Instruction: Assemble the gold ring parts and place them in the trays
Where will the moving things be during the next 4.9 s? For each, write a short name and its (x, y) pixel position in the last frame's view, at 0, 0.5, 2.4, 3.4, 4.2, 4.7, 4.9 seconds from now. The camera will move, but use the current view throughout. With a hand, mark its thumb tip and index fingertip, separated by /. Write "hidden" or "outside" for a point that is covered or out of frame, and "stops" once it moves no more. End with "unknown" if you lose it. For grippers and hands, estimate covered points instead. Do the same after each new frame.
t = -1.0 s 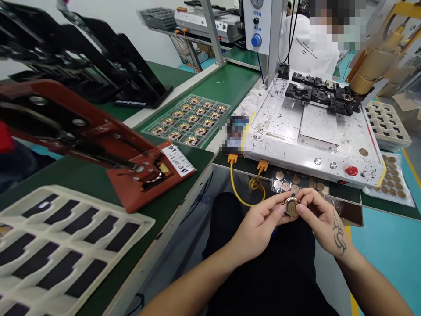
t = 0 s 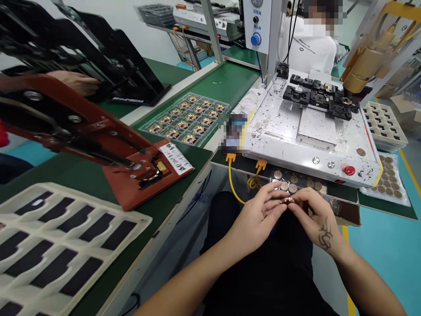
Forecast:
gold ring part: (287, 201) (281, 201) (161, 159) (147, 177) stops
gold ring part: (150, 180) (150, 180) (152, 171) hidden hidden outside hidden
brown round disc: (286, 204) (281, 201) (162, 159) hidden hidden hidden hidden
left hand: (286, 206)/(285, 186) (283, 207)/(284, 201) (151, 178)/(148, 175) unknown
right hand: (291, 204)/(289, 204) (283, 202)/(283, 201) (158, 168)/(162, 161) unknown

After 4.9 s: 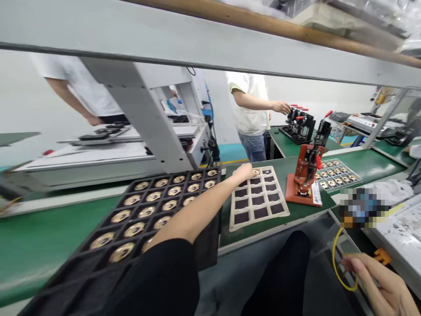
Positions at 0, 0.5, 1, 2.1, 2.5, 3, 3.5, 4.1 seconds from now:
gold ring part: (255, 172) (325, 203) outside outside outside outside outside outside
left hand: (261, 169)/(259, 165) (318, 195)/(319, 198) outside outside outside outside outside outside
right hand: (353, 270)/(343, 261) (374, 252)/(363, 242) outside outside outside outside outside outside

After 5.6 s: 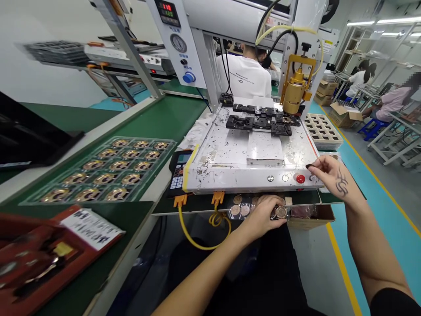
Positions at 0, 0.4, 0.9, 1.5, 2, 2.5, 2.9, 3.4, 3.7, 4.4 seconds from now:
gold ring part: (281, 212) (267, 215) (279, 215) (267, 226) (264, 231) (266, 231) (261, 229) (246, 227) (230, 235) (116, 241)
brown round disc: hidden (309, 209) (299, 208) (280, 226) (264, 232) (266, 232) (258, 230) (247, 227) (231, 234) (134, 231)
left hand: (285, 221)/(284, 210) (270, 224)/(269, 213) (284, 224)/(280, 211) (263, 225)/(269, 215) (260, 231)/(268, 217) (265, 235)/(270, 217) (261, 235)/(261, 211) (246, 234)/(248, 230) (232, 237)/(234, 237) unknown
right hand: (309, 167)/(314, 169) (312, 206)/(309, 202) (301, 206)/(302, 207) (282, 219)/(286, 229) (268, 228)/(273, 235) (269, 227)/(275, 235) (264, 231)/(262, 228) (248, 230)/(248, 226) (237, 246)/(227, 225) (132, 245)/(120, 223)

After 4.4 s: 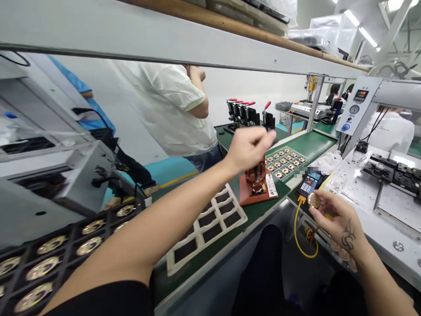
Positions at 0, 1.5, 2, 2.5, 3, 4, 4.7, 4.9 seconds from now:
gold ring part: (258, 190) (152, 198) (39, 308) (117, 299) (117, 299) hidden hidden hidden
gold ring part: (314, 201) (258, 190) stops
gold ring part: (180, 197) (180, 197) (180, 197) (180, 197) (176, 197) (410, 236) outside outside
red-handled lever of the red toggle press: (262, 138) (255, 107) (256, 130) (256, 157) (256, 157) (256, 157) hidden hidden
left hand: (274, 131)/(259, 147) (157, 199)/(156, 193) (35, 313)/(44, 310) (144, 253)/(152, 253) (185, 190)/(181, 188) (393, 230)/(406, 218) outside outside
right hand: (310, 207)/(311, 193) (267, 144)/(268, 153) unknown

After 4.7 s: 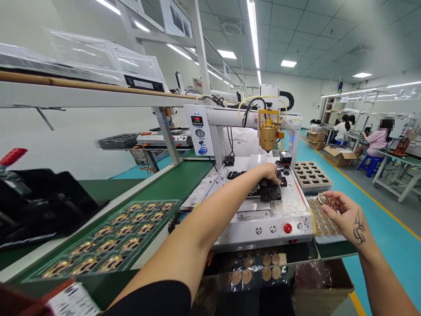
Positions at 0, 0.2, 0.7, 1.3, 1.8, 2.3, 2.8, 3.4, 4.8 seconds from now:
gold ring part: (279, 180) (278, 179) (258, 165) (240, 215) (266, 283) (266, 278) (275, 275) (249, 283) (243, 297)
gold ring part: (323, 200) (306, 186) (276, 180) (271, 178) stops
brown round disc: hidden hidden hidden hidden hidden hidden (293, 274) (272, 280) (250, 301)
left hand: (280, 184)/(275, 179) (283, 178)/(279, 176) (264, 170)/(262, 166) (242, 225)/(245, 212) (269, 298)/(274, 284) (269, 294)/(273, 280) (277, 285)/(279, 274) (258, 294)/(258, 272) (242, 299)/(255, 280)
right hand: (319, 206)/(321, 196) (303, 190)/(305, 184) (275, 184)/(277, 181) (285, 184)/(284, 183) (292, 249)/(290, 250) (279, 269)/(275, 268) (299, 278)/(299, 278) (274, 274)/(278, 280) (256, 295)/(262, 305)

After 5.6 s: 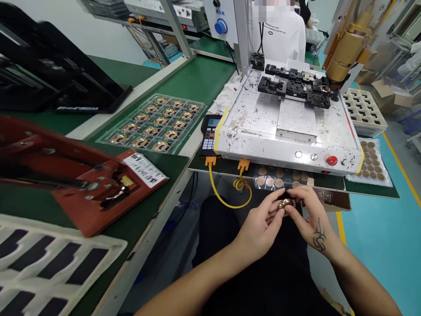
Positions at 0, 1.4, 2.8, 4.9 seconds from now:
gold ring part: (285, 204) (204, 227) (56, 192) (44, 231)
gold ring part: (114, 198) (114, 198) (89, 195) hidden
brown round disc: hidden (231, 208) (123, 174) hidden
left hand: (285, 210)/(287, 189) (234, 210)/(233, 207) (104, 200)/(98, 199) unknown
right hand: (289, 205)/(288, 197) (238, 218)/(222, 204) (125, 183)/(123, 175) (188, 223)/(186, 219)

